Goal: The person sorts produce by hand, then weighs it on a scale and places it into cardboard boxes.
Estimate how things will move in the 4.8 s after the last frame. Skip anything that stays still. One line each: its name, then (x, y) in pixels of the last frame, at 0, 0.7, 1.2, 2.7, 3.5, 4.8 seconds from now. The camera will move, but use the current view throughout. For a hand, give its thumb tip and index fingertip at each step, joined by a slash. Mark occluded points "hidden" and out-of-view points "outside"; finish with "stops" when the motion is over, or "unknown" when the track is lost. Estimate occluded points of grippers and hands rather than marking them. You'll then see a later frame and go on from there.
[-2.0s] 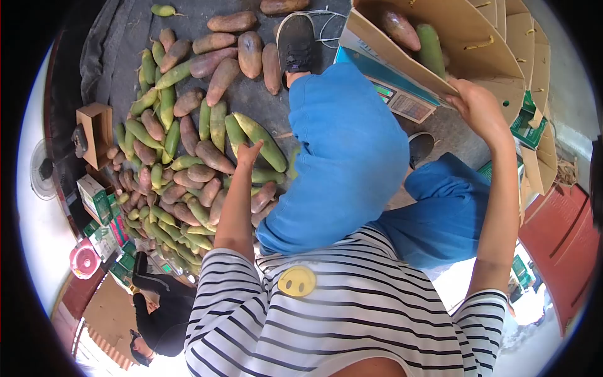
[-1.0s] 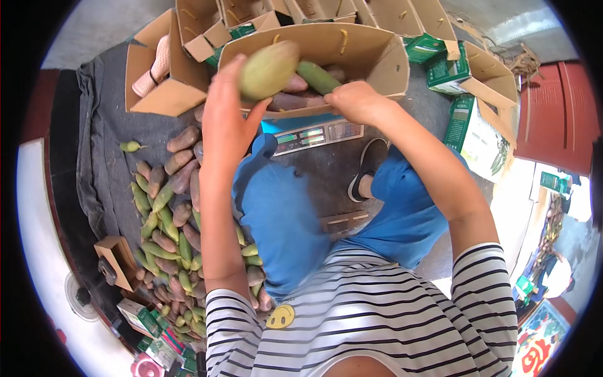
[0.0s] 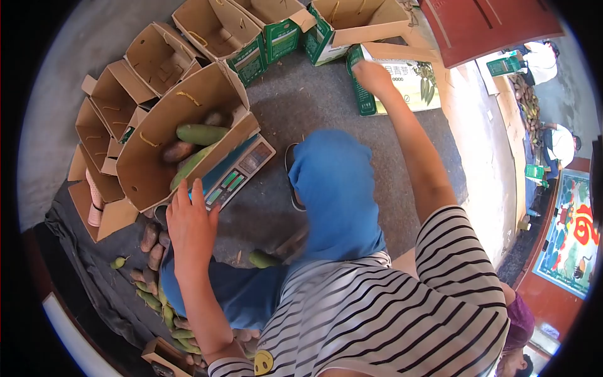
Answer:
empty green and white cardboard box: (396, 83) (414, 105) (415, 118) (366, 56) stops
left hand: (212, 208)/(195, 180) (217, 216)/(200, 189) (210, 223)/(193, 195) (135, 244)/(114, 237) (270, 282)/(264, 279) (168, 262)/(164, 262)
right hand: (354, 69)/(358, 70) (403, 155)/(403, 158) (427, 134)/(425, 133) (275, 92)/(269, 71) (203, 166)/(192, 157) (207, 161)/(200, 153)

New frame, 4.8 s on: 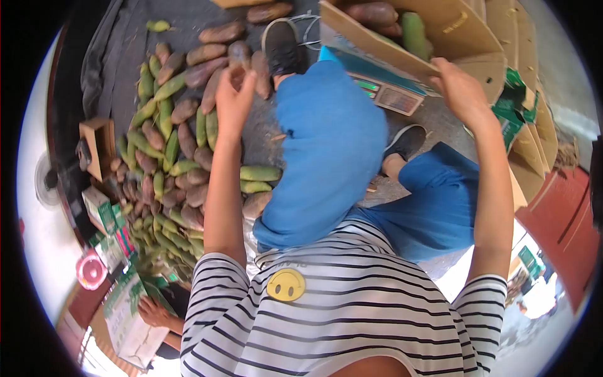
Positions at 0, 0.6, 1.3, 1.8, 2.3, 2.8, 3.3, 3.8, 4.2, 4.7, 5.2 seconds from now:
long green fruit with yellowish tip: hidden (295, 166) (205, 54) (406, 39) (406, 38) (407, 38) (414, 49) stops
green cardboard box of fruit: (415, 42) (415, 42) (415, 42) (415, 42) (415, 42) (411, 32) (413, 28) (402, 29) (463, 114) (426, 257) (429, 268)
left hand: (253, 75)/(241, 69) (299, 169)/(283, 159) (213, 63)/(188, 51) (304, 66)/(287, 39) (517, 168)/(547, 112) (409, 77)/(421, 56) (394, 67)/(402, 53) (394, 68)/(398, 60) (458, 144)/(459, 143) (492, 281)/(496, 279) (499, 174)/(512, 161)
right hand: (435, 80)/(437, 67) (430, 78)/(430, 66) (435, 80)/(440, 73) (434, 83)/(437, 77) (450, 76)/(458, 67) (455, 79)/(461, 71) (483, 9)/(488, 9) (439, 16)/(448, 15) (506, 133)/(510, 133) (429, 281)/(425, 283) (440, 288)/(443, 295)

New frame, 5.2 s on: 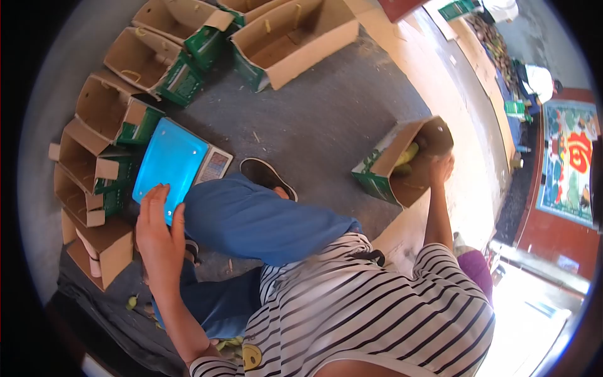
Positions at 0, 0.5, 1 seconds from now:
green cardboard box of fruit: (403, 162) (380, 181) (380, 181)
empty green and white cardboard box: (294, 43) (292, 40) (291, 98)
left hand: (176, 207)/(165, 188) (174, 239)/(160, 226) (182, 247)/(169, 241)
right hand: (431, 157)/(441, 154) (296, 65)/(293, 57) (294, 132)/(293, 122)

